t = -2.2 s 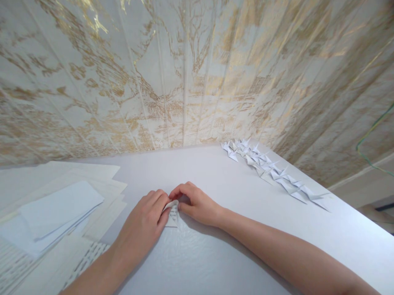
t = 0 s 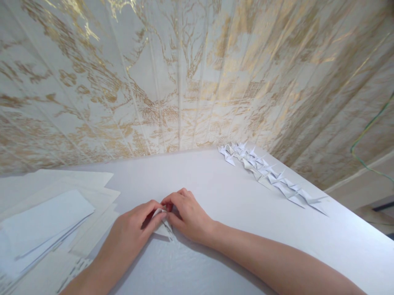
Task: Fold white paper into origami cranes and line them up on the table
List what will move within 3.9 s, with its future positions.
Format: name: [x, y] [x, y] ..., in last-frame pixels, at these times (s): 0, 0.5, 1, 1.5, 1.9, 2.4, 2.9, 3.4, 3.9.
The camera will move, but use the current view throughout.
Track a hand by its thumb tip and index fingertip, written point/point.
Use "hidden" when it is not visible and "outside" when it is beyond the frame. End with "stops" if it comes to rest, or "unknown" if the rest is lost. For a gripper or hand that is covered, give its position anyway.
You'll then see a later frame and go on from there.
white origami paper with printed markings: [164, 226] [160, 229] [161, 211] [158, 211] [162, 212] [163, 224] [170, 220] [168, 221] [167, 219]
left hand: [165, 213]/[161, 220] [163, 210]/[162, 219] [167, 210]/[154, 196] [167, 210]/[161, 199] [170, 217]/[164, 203] [174, 223]/[174, 206] [169, 211]/[175, 208] [169, 211]/[171, 214] [168, 209]/[170, 214]
right hand: [167, 214]/[162, 209] [163, 217]/[167, 217] [172, 202]/[173, 209] [169, 211]/[168, 210] [169, 205]/[171, 214] [174, 216]/[161, 225] [171, 213]/[162, 209] [172, 212]/[163, 206] [177, 205]/[163, 208]

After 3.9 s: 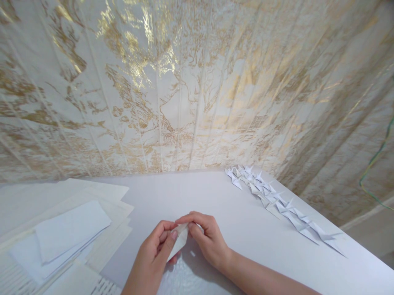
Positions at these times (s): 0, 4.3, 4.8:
white origami paper with printed markings: [179, 238] [186, 246] [179, 249]
right hand: [190, 225]/[176, 227] [192, 239]/[189, 244] [182, 254]/[186, 245]

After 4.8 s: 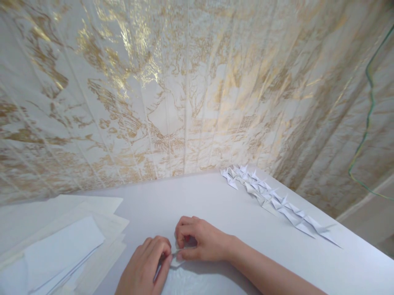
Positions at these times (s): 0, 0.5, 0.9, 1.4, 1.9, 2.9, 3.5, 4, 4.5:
white origami paper with printed markings: [175, 258] [175, 260] [174, 256] [172, 259] [174, 251] [170, 239] [167, 250] [172, 256] [168, 255]
left hand: [170, 255]/[169, 265] [170, 259]/[168, 269] [173, 259]/[176, 250] [173, 259]/[171, 267] [168, 247]/[165, 262] [167, 246]/[166, 246] [170, 248]/[165, 260] [172, 251]/[164, 265] [168, 248]/[161, 262]
right hand: [178, 263]/[182, 253] [181, 267]/[180, 258] [181, 263]/[178, 249] [179, 262]/[181, 257] [181, 241]/[183, 242] [174, 247]/[171, 237] [174, 248]/[172, 249] [171, 248]/[174, 249] [173, 248]/[176, 248]

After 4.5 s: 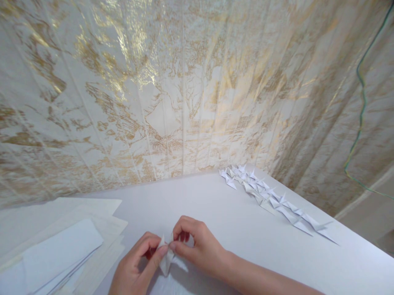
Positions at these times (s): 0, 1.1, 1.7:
right hand: [171, 248]/[175, 248] [169, 250]/[174, 248] [171, 255]/[176, 258]

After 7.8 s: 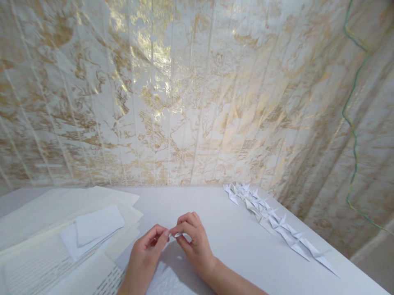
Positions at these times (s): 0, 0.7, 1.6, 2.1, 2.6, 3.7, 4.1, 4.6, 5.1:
white origami paper with printed markings: [174, 236] [180, 233] [180, 231] [182, 229] [181, 233] [181, 248] [180, 250] [175, 242] [172, 236]
left hand: [172, 230]/[169, 242] [170, 228]/[171, 241] [173, 229]/[174, 236] [174, 231]/[175, 237] [174, 231]/[173, 242] [174, 234]/[169, 249] [178, 239]/[169, 251] [172, 231]/[162, 244] [170, 225]/[159, 243]
right hand: [177, 233]/[169, 236] [172, 234]/[171, 233] [171, 232]/[171, 234] [171, 231]/[173, 237] [171, 236]/[172, 238] [176, 233]/[177, 232] [174, 231]/[180, 221] [173, 227]/[180, 236] [180, 235]/[173, 234]

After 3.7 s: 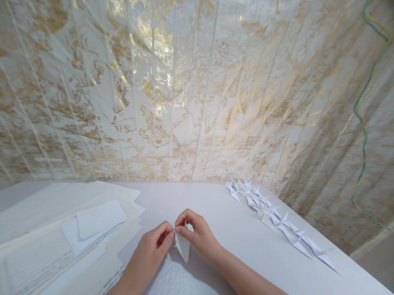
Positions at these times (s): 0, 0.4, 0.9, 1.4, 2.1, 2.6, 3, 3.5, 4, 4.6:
white origami paper with printed markings: [182, 244] [181, 246] [176, 238] [173, 232] [174, 234] [174, 230] [174, 223] [173, 224] [175, 228] [182, 237]
left hand: [175, 230]/[170, 245] [179, 235]/[170, 246] [173, 226]/[163, 240] [171, 221]/[160, 238] [177, 227]/[164, 240] [176, 228]/[168, 240] [172, 226]/[168, 232] [168, 226]/[161, 221] [175, 232]/[171, 224] [183, 240]/[175, 252]
right hand: [177, 229]/[178, 228] [176, 227]/[181, 217] [174, 223]/[181, 232] [181, 231]/[174, 230] [173, 230]/[180, 220] [175, 221]/[179, 225] [173, 226]/[181, 230] [168, 235]/[176, 229] [173, 229]/[180, 230] [181, 217]/[187, 223]

